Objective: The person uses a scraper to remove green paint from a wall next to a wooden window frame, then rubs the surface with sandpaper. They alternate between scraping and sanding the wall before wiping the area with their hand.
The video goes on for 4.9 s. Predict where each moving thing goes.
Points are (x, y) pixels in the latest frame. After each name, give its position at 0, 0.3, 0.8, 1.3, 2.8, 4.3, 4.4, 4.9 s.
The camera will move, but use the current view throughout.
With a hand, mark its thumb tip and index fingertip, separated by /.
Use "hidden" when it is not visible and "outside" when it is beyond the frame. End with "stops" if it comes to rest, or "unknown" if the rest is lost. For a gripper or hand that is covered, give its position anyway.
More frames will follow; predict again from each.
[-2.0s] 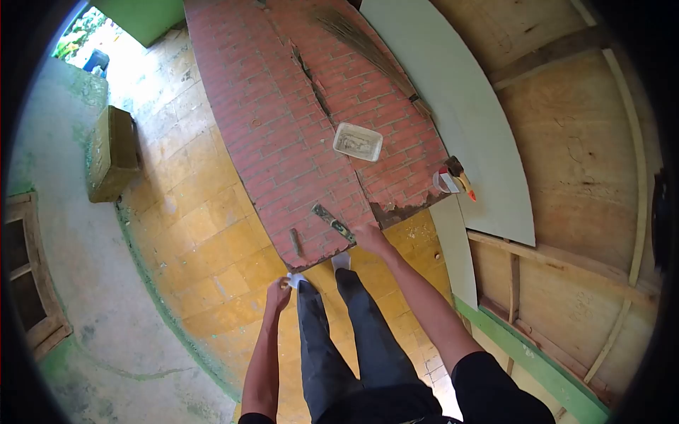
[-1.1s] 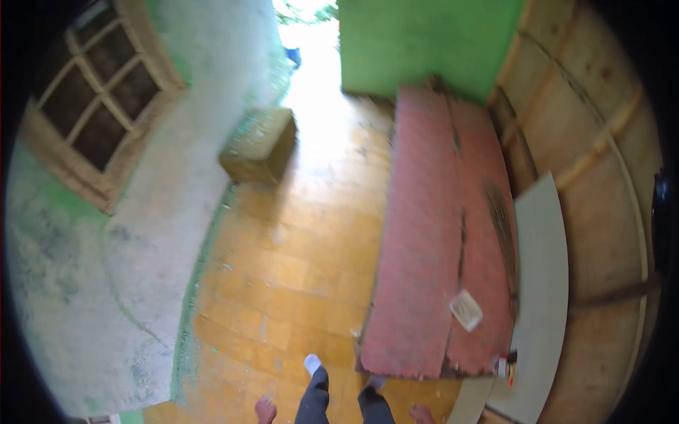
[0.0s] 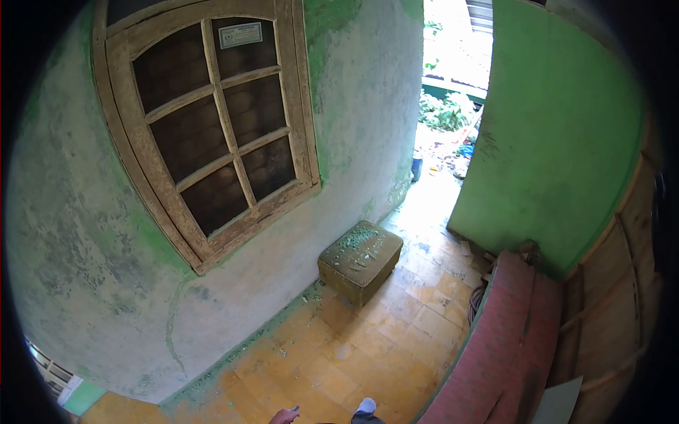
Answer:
rolled piece of sandpaper: (295, 410) (320, 384) (336, 325) (346, 254) (309, 55) stops
left hand: (300, 413)/(294, 418) (327, 386)/(320, 394) (344, 323)/(338, 331) (351, 251)/(349, 263) (311, 56)/(316, 62) (308, 59)/(311, 64) stops
right hand: (417, 411)/(416, 413) (440, 369)/(437, 373) (440, 289)/(438, 290) (419, 240)/(418, 243) (318, 58)/(313, 57) (314, 63)/(309, 63) stops

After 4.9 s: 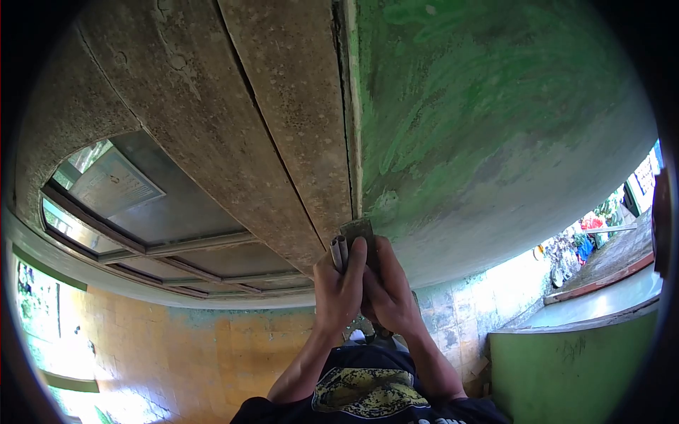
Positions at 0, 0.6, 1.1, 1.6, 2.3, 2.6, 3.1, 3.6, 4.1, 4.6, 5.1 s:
metal paint scraper: (362, 234) (363, 214) (363, 230) (364, 233) (367, 224) (365, 236) (365, 238) (364, 230) (364, 226) (366, 235) (365, 236)
rolled piece of sandpaper: (339, 253) (338, 236) (343, 250) (345, 254) (345, 248) (348, 257) stops

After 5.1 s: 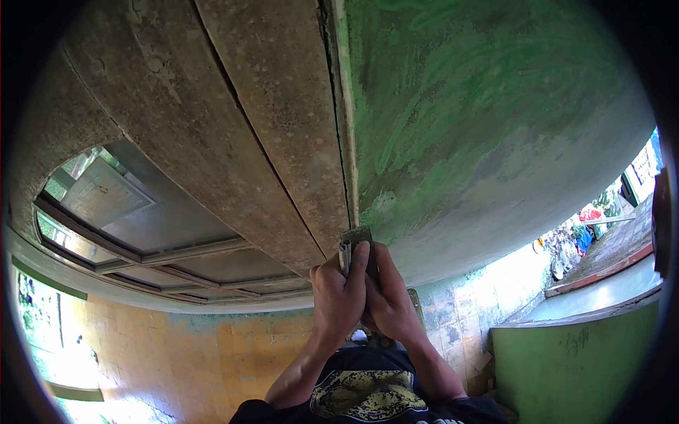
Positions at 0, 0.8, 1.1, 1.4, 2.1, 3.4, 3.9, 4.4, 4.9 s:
left hand: (363, 244)/(360, 267) (363, 246)/(362, 267) (362, 240)/(361, 259) (362, 249)/(359, 269) (361, 245)/(358, 266) (364, 242)/(361, 262) (363, 239)/(358, 260) (362, 237)/(358, 251) (363, 244)/(359, 263)

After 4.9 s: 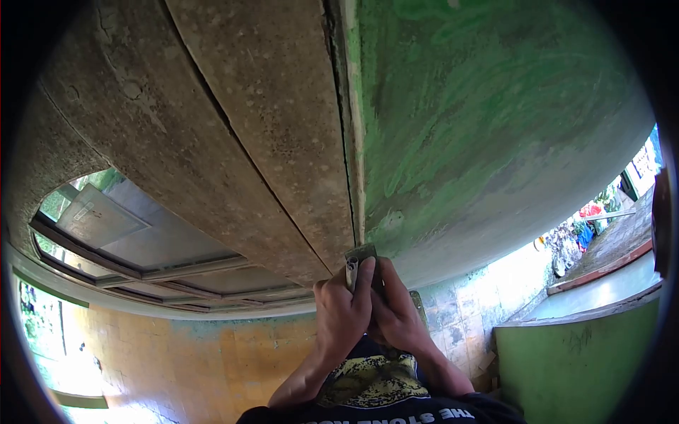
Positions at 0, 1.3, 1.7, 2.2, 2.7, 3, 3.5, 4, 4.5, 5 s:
metal paint scraper: (365, 254) (368, 254) (367, 253) (368, 247) (363, 244) (365, 246) (364, 248) (362, 241) (372, 241) (375, 243)
rolled piece of sandpaper: (351, 276) (353, 274) (352, 273) (349, 270) (345, 269) (347, 269) (345, 268) (344, 263) (353, 261) (351, 265)
left hand: (368, 261)/(364, 279) (372, 263)/(366, 281) (372, 258)/(368, 276) (370, 253)/(367, 276) (368, 251)/(367, 270) (367, 254)/(367, 268) (366, 255)/(364, 274) (366, 248)/(360, 271) (374, 242)/(369, 262) (377, 247)/(374, 269)
right hand: (365, 292)/(360, 267) (369, 292)/(365, 264) (370, 288)/(368, 259) (368, 288)/(367, 257) (365, 288)/(362, 254) (365, 289)/(362, 260) (365, 290)/(363, 260) (360, 288)/(359, 257) (368, 284)/(366, 255) (374, 285)/(372, 256)

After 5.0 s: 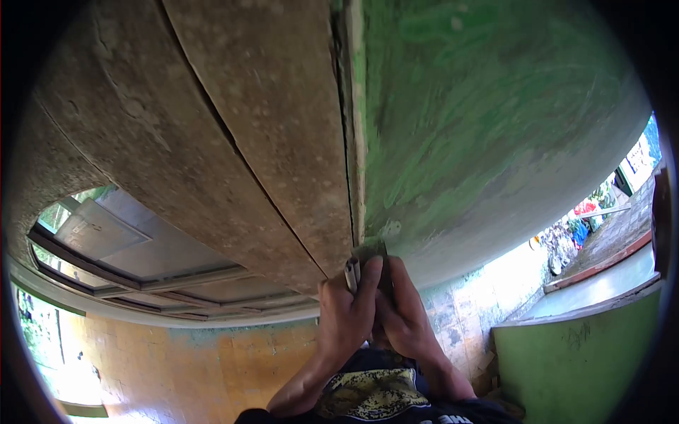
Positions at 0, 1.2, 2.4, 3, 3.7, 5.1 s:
metal paint scraper: (375, 252) (385, 244) (379, 251) (377, 253) (388, 232) (385, 249)
rolled piece of sandpaper: (352, 275) (360, 267) (352, 279) (352, 278) (361, 264) (363, 274)
right hand: (375, 294)/(372, 265) (382, 292)/(378, 263) (374, 289)/(374, 255) (374, 291)/(373, 255) (382, 282)/(380, 246) (383, 289)/(383, 252)

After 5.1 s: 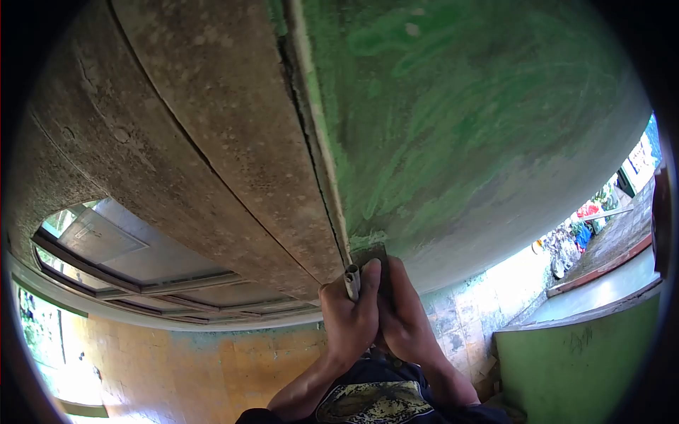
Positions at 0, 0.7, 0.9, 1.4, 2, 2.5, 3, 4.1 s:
metal paint scraper: (375, 258) (405, 250) (404, 250) (403, 225) (387, 241) (378, 241) (376, 244) (352, 246)
rolled piece of sandpaper: (352, 282) (386, 278) (386, 278) (382, 259) (372, 278) (364, 278) (359, 278) (335, 281)
left hand: (372, 264)/(373, 288) (408, 260)/(425, 265) (405, 259)/(422, 262) (408, 247)/(421, 251) (398, 251)/(410, 262) (390, 254)/(404, 258) (384, 254)/(403, 259) (364, 257)/(382, 261)
right hand: (373, 297)/(373, 260) (411, 318)/(424, 260) (412, 318)/(422, 262) (415, 309)/(423, 249) (404, 317)/(405, 258) (404, 318)/(401, 258) (399, 323)/(399, 261) (379, 327)/(380, 263)

